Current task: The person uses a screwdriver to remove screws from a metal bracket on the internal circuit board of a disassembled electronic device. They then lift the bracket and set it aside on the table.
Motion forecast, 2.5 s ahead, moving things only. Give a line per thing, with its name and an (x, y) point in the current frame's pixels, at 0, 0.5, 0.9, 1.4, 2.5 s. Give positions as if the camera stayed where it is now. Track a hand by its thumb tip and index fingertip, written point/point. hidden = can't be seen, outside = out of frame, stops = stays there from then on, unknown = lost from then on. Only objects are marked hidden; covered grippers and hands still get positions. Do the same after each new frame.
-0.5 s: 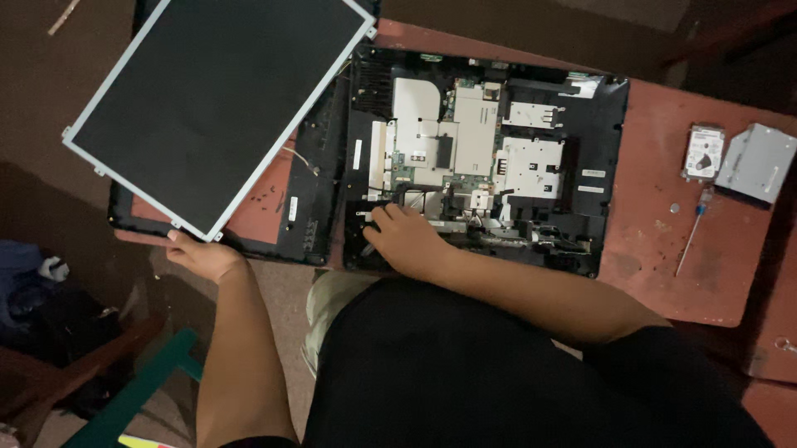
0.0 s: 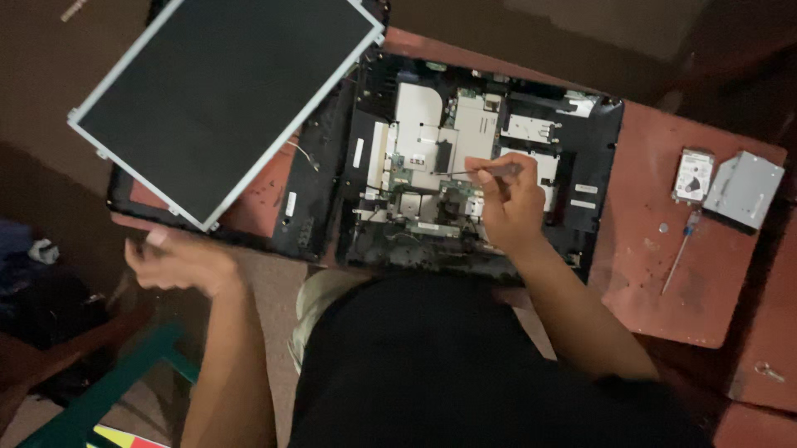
small screwdriver with dark purple handle: (488, 171) (473, 178) (474, 180) (450, 163) (447, 155)
left hand: (157, 234)/(148, 239) (403, 169)/(425, 158) (408, 168)/(425, 159) (436, 173)/(443, 180) (438, 167)/(442, 166)
right hand: (480, 176)/(490, 166) (477, 180)/(486, 178) (478, 182)/(487, 181) (449, 173)/(449, 155) (448, 157)/(441, 139)

